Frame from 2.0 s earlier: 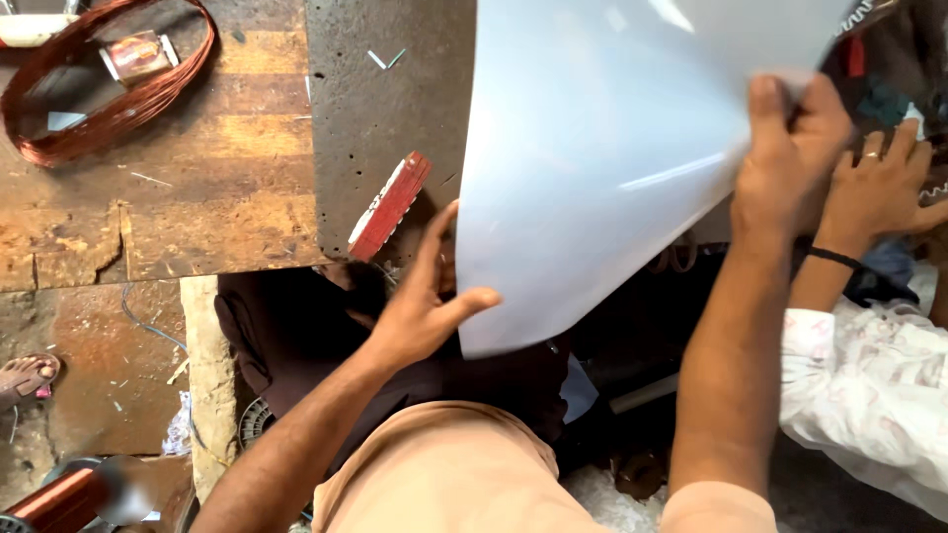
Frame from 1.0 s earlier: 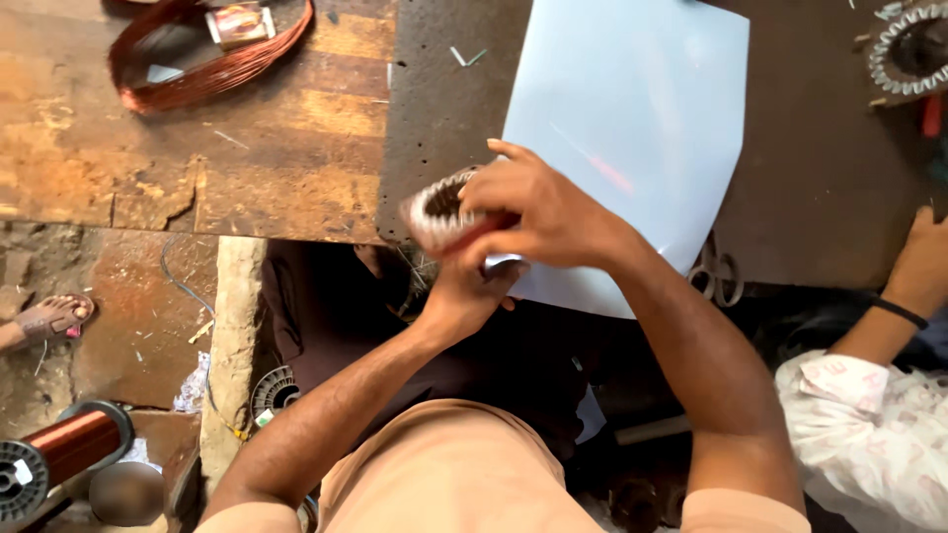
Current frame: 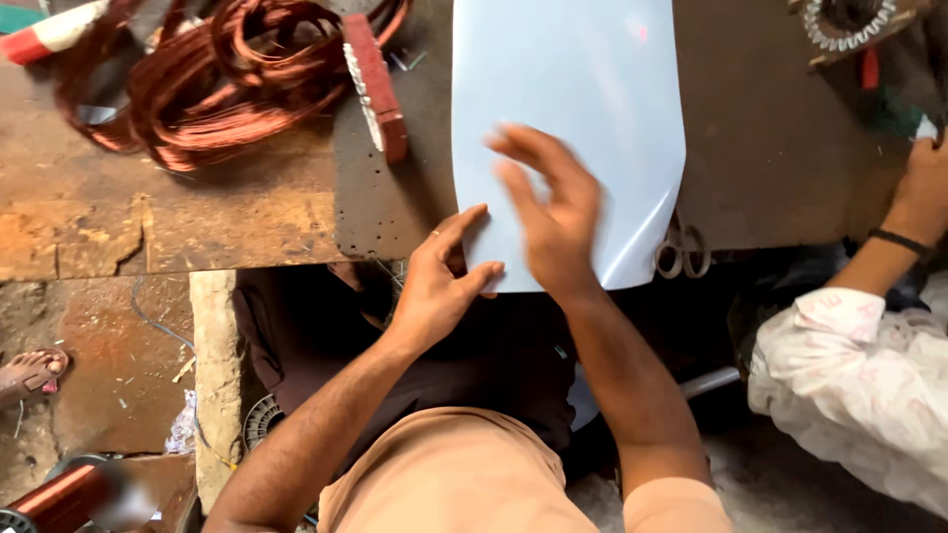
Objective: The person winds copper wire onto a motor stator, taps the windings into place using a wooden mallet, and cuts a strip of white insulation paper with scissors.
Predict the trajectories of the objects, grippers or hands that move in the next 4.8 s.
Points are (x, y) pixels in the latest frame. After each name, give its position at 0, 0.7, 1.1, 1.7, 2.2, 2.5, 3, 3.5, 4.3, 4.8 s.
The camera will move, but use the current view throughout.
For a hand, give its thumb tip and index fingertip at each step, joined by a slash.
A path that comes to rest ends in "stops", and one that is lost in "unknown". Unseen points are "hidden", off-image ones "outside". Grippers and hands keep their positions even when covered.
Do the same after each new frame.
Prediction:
white insulation paper sheet: (570, 126) (575, 156) (591, 160) (586, 170) (706, 114) (527, 125) (511, 152) (579, 148) (624, 159) (576, 171)
large metal scissors: (680, 244) (678, 237) (672, 336) (721, 286) (844, 216) (529, 256) (602, 285) (730, 224) (761, 271) (529, 357)
left hand: (499, 267)/(486, 207) (503, 253)/(491, 195) (512, 256)/(512, 202) (516, 262)/(511, 202) (651, 205)/(661, 161) (471, 234)/(498, 238) (505, 238)/(480, 169) (493, 231)/(460, 150) (531, 214)/(527, 149) (527, 236)/(521, 163)
right hand: (510, 172)/(510, 140) (657, 280)/(675, 267) (577, 394)/(589, 372) (658, 269)/(666, 276) (712, 181)/(750, 176) (550, 264)/(556, 245) (544, 328)/(550, 306) (667, 220)/(673, 203) (685, 275)/(693, 255) (505, 413)/(510, 401)

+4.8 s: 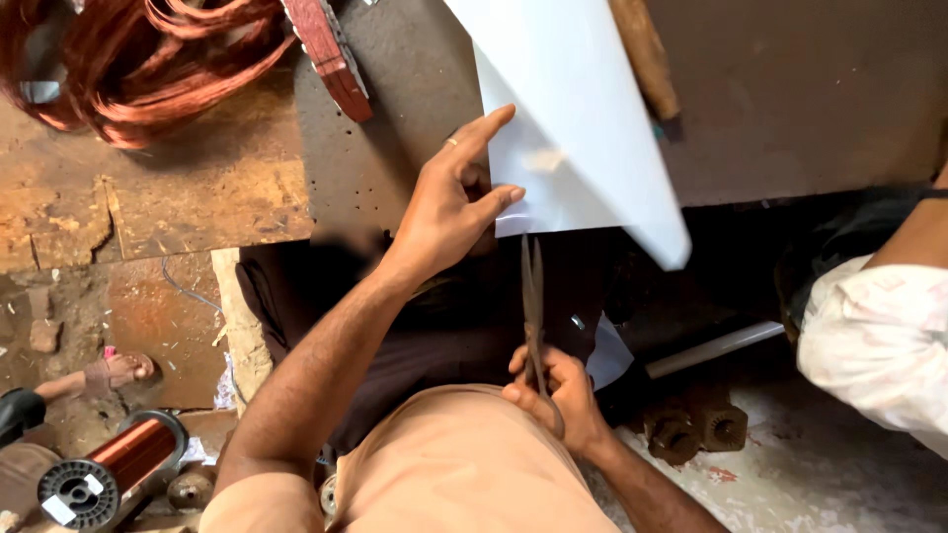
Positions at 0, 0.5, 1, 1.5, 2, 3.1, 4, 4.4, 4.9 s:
white insulation paper sheet: (570, 111) (750, 95) (625, 127) (589, 137) (596, 145) (595, 147) (587, 154) stops
large metal scissors: (533, 326) (706, 230) (645, 260) (539, 353) (526, 323) (522, 304) (517, 280) (512, 278) (507, 270)
left hand: (517, 194)/(505, 107) (592, 156)/(636, 49) (535, 238)/(529, 154) (509, 237)/(491, 157) (507, 248)/(487, 157) (507, 250)/(486, 161) (494, 234)/(470, 148) (495, 256)/(472, 167) (483, 225)/(454, 137)
right hand: (508, 386)/(515, 371) (637, 261)/(631, 247) (586, 307)/(585, 305) (517, 413)/(522, 395) (501, 383)/(512, 371) (498, 364)/(514, 363) (492, 346)/(508, 339) (488, 341)/(503, 337) (484, 342)/(500, 332)

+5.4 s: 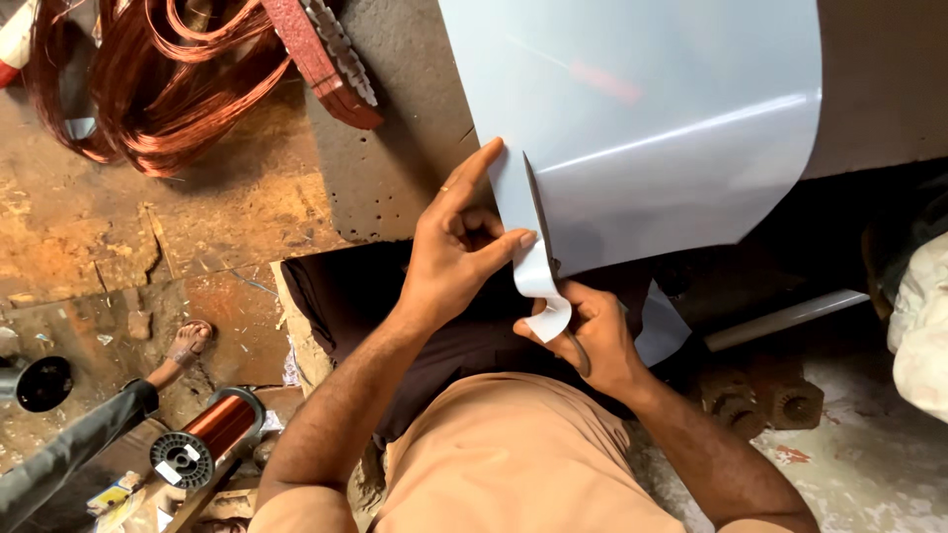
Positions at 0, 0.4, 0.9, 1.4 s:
left hand: (529, 237)/(497, 140) (520, 205)/(485, 108) (525, 230)/(490, 130) (512, 203)/(476, 105)
right hand: (523, 325)/(542, 322) (522, 334)/(530, 317) (521, 322)/(526, 307) (511, 322)/(520, 306)

